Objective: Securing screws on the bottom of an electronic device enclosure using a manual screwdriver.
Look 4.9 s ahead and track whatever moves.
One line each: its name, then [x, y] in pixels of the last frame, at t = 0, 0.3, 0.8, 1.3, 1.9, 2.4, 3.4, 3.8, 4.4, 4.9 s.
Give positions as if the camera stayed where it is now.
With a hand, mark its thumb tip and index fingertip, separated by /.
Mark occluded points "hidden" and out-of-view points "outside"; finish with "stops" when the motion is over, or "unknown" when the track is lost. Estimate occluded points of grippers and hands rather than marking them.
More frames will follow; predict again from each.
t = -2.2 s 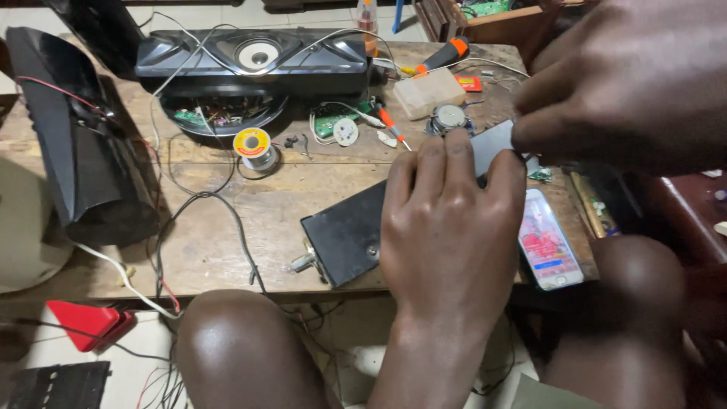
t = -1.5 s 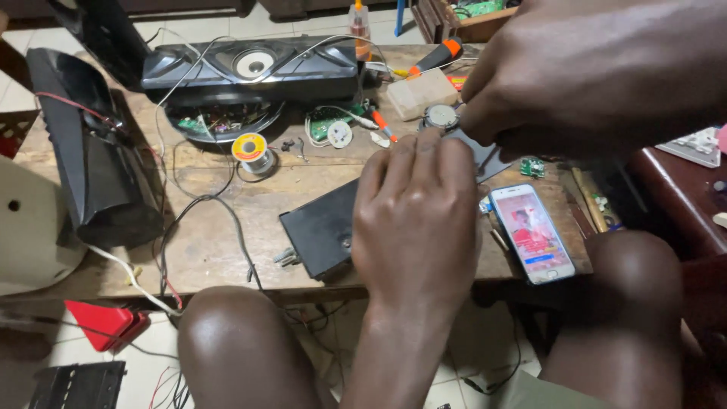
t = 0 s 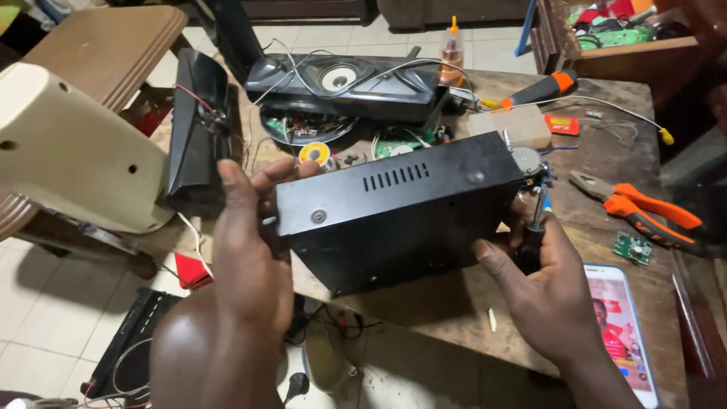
black metal amplifier enclosure: [398, 210] [405, 215] [405, 218] [412, 213] [372, 220] [387, 237] [397, 262] [410, 275] [498, 245] [447, 229]
black-handled screwdriver: [534, 233] [527, 235] [534, 240] [518, 239] [535, 248] [555, 240] [572, 271] [578, 274] [699, 229] [626, 232]
left hand: [217, 176]/[292, 164] [294, 238]/[295, 184] [347, 273]/[319, 223] [355, 278]/[329, 245] [312, 250]/[316, 236] [307, 250]/[337, 251] [300, 257]/[328, 259] [307, 260]/[340, 274] [396, 292]/[433, 287] [421, 299]/[433, 294]
right hand: [481, 254]/[496, 212] [477, 252]/[487, 219] [483, 255]/[491, 238] [477, 252]/[489, 248] [483, 259]/[515, 271] [503, 265]/[532, 261] [505, 365]/[542, 287] [500, 372]/[542, 289] [644, 278]/[630, 206] [537, 258]/[587, 258]

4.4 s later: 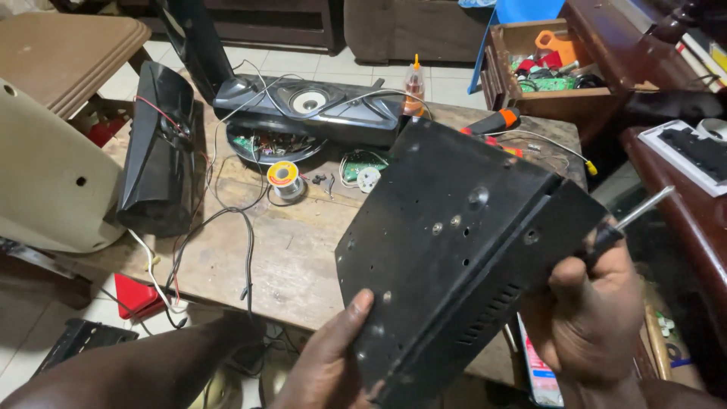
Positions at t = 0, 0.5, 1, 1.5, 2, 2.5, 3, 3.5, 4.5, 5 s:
black metal amplifier enclosure: [457, 252] [410, 242] [435, 257] [452, 251] [424, 243] [392, 259] [411, 228] [405, 245] [400, 289] [406, 288]
black-handled screwdriver: [610, 232] [559, 241] [596, 255] [578, 275] [578, 303] [571, 311] [556, 299] [534, 291] [535, 332] [535, 349]
left hand: [363, 301]/[397, 297] [386, 309]/[396, 306] [415, 329]/[444, 344] [447, 281]/[438, 149] [451, 288]/[449, 170] [452, 302]/[438, 177] [461, 279]/[491, 194] [406, 258]/[406, 206] [386, 320]/[384, 283] [382, 318]/[382, 248]
right hand: [573, 271]/[560, 217] [489, 265]/[530, 264] [494, 277]/[562, 284] [481, 319]/[550, 304] [495, 329]/[545, 327] [491, 334]/[537, 332] [482, 311]/[529, 322] [448, 307]/[504, 303] [428, 361]/[414, 253] [441, 360]/[505, 355]

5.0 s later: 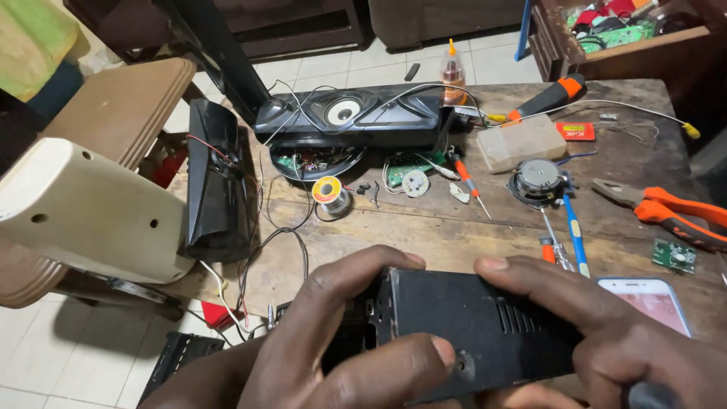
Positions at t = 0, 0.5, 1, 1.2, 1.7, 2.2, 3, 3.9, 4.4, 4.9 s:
black metal amplifier enclosure: [466, 329] [452, 330] [450, 328] [446, 326] [455, 312] [432, 273] [386, 215] [420, 192] [426, 204] [450, 206]
black-handled screwdriver: [650, 398] hidden hidden hidden hidden hidden [436, 330] [565, 178] [561, 180] [635, 127]
left hand: [437, 382]/[427, 297] [419, 370]/[404, 289] [424, 354]/[388, 277] [415, 343]/[381, 274] [411, 324]/[378, 259] [411, 304]/[385, 263] [366, 218]/[281, 151] [392, 189]/[324, 134] [388, 201]/[319, 146] [425, 225]/[360, 156]
right hand: [520, 403]/[606, 404] [501, 385]/[485, 330] [494, 381]/[482, 329] [488, 382]/[478, 338] [483, 369]/[489, 342] [453, 332]/[453, 310] [381, 269]/[410, 304] [564, 197]/[544, 184] [549, 189]/[553, 186] [571, 168]/[627, 153]

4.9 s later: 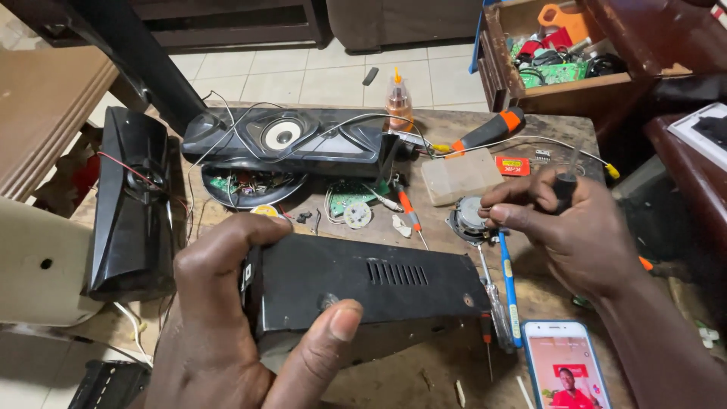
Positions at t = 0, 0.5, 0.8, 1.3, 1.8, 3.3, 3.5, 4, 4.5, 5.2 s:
black metal amplifier enclosure: [369, 295] [348, 295] [337, 293] [342, 298] [333, 310] [323, 319] [310, 332] [337, 308] [332, 304] [308, 309]
black-handled screwdriver: [563, 186] [521, 321] [502, 359] [492, 346] [476, 383] hidden hidden hidden hidden [499, 327]
small metal screw: hidden [384, 300] [382, 296] [389, 298] hidden hidden [375, 356] hidden hidden hidden
left hand: [341, 318]/[267, 233] [342, 335]/[294, 257] [366, 379]/[295, 252] [369, 352]/[303, 237] [364, 368]/[310, 275] [336, 345]/[317, 328] [353, 365]/[314, 317] [339, 356]/[269, 282] [332, 356]/[252, 281] [296, 359]/[208, 288]
right hand: [505, 219]/[555, 212] [408, 326]/[487, 358] [402, 318]/[457, 363] [406, 314]/[461, 363] [402, 342]/[445, 379] [395, 355]/[448, 378] [403, 347]/[462, 377] [480, 329]/[505, 305] [452, 364]/[513, 330] [435, 349]/[484, 342]

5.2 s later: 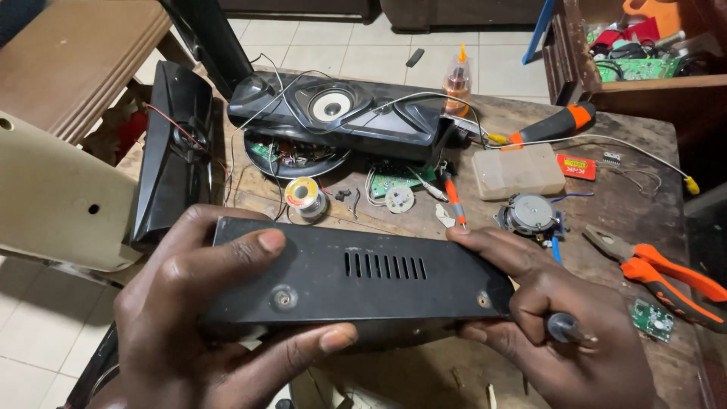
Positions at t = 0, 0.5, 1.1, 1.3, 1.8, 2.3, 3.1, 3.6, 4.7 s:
black metal amplifier enclosure: [358, 282] [348, 279] [350, 273] [358, 270] [369, 260] [331, 279] [347, 282] [365, 289] [328, 315]
black-handled screwdriver: [565, 328] [575, 383] hidden hidden hidden hidden outside outside hidden
left hand: [343, 333]/[265, 246] [327, 321]/[252, 238] [321, 311]/[245, 229] [316, 310]/[244, 232] [299, 300]/[245, 240] [370, 305]/[365, 231] [378, 306]/[414, 234] [406, 321]/[433, 253] [415, 325]/[412, 304]
right hand: [483, 341]/[547, 342] [480, 326]/[555, 371] [477, 320]/[529, 378] [482, 323]/[484, 279] [490, 292]/[496, 265] [449, 324]/[474, 358] [510, 372]/[503, 379] [476, 319]/[470, 311] [506, 354]/[521, 339]

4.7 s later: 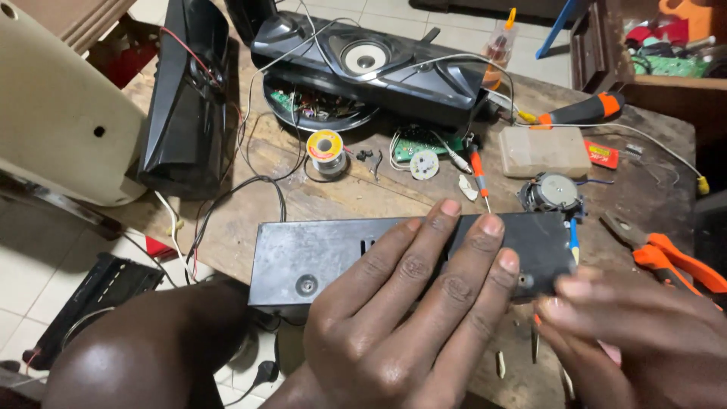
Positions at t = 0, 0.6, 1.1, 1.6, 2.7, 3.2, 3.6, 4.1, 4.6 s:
black metal amplifier enclosure: [403, 261] [404, 263] [397, 270] [385, 264] [383, 265] [380, 272] [382, 274] [405, 271] [410, 272]
black-handled screwdriver: hidden hidden [652, 282] [601, 279] [556, 302] [590, 246] [650, 232] outside [711, 365]
left hand: [501, 278]/[505, 256] [490, 274]/[504, 262] [493, 277]/[501, 269] [472, 283]/[474, 262] [470, 292]/[471, 271] [465, 281]/[467, 273] [466, 300]/[466, 275] [486, 284]/[494, 279] [496, 278]/[503, 285]

